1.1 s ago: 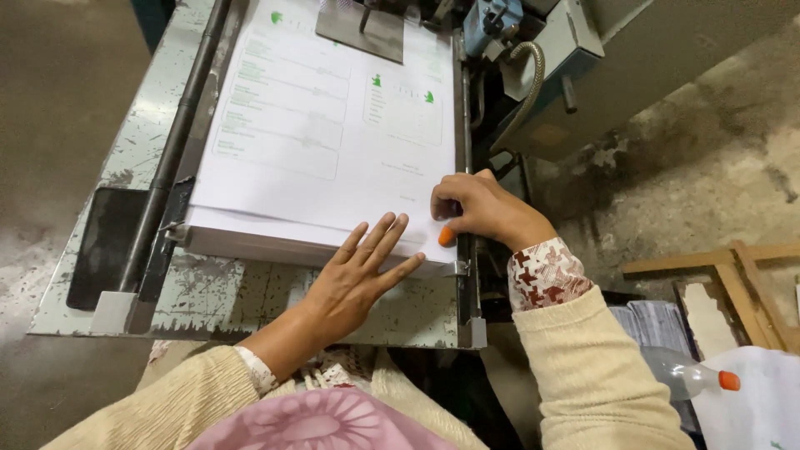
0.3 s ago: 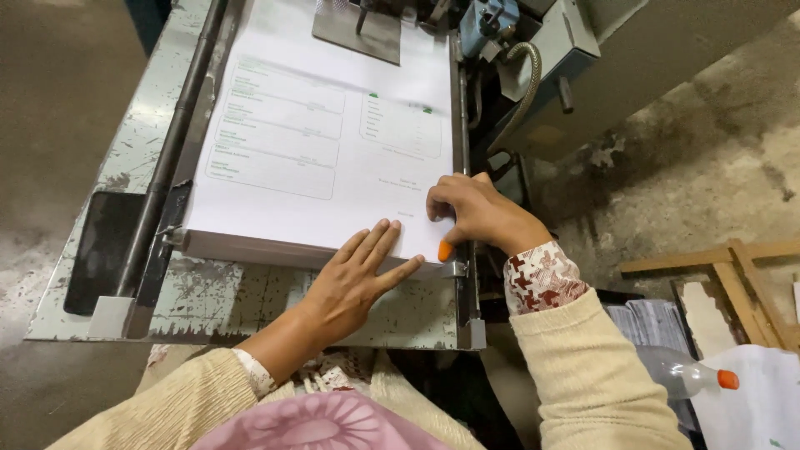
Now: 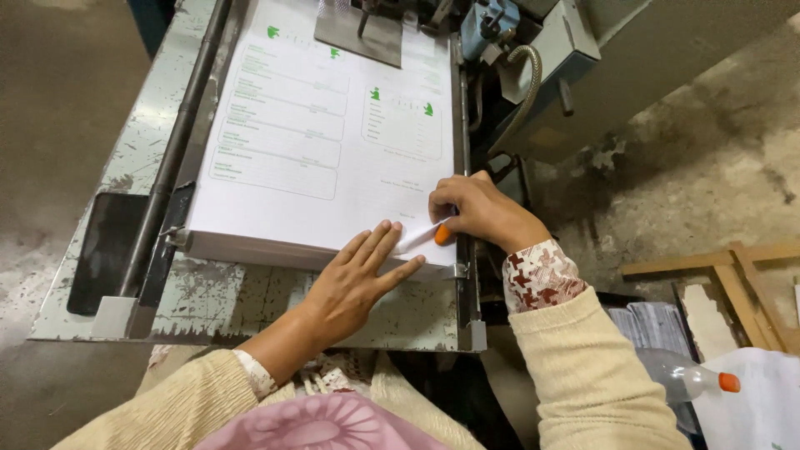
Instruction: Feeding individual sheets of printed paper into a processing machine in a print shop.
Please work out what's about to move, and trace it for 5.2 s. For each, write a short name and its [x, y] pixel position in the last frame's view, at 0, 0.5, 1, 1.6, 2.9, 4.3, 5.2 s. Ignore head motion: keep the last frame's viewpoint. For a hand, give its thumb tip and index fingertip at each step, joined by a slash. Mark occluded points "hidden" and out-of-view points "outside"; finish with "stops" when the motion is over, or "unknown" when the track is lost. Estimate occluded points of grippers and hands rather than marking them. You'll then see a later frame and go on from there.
right hand: [439, 243]/[441, 221] [437, 251]/[440, 222] [441, 262]/[438, 221] [440, 259]/[439, 222] [440, 249]/[446, 223] [442, 247]/[445, 230] [424, 232]/[467, 168]

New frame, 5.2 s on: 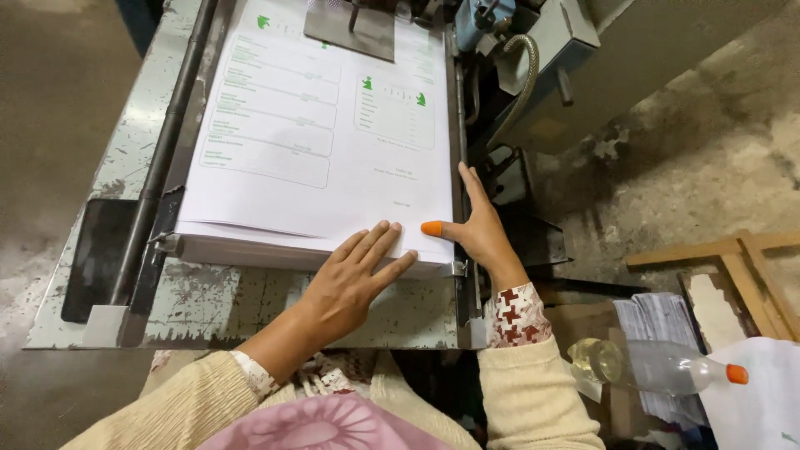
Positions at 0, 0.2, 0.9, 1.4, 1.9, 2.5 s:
right hand: [419, 230]/[463, 163] [423, 230]/[469, 169] [416, 224]/[474, 172] [437, 233]/[476, 180] [415, 230]/[472, 175] [428, 226]/[474, 179]

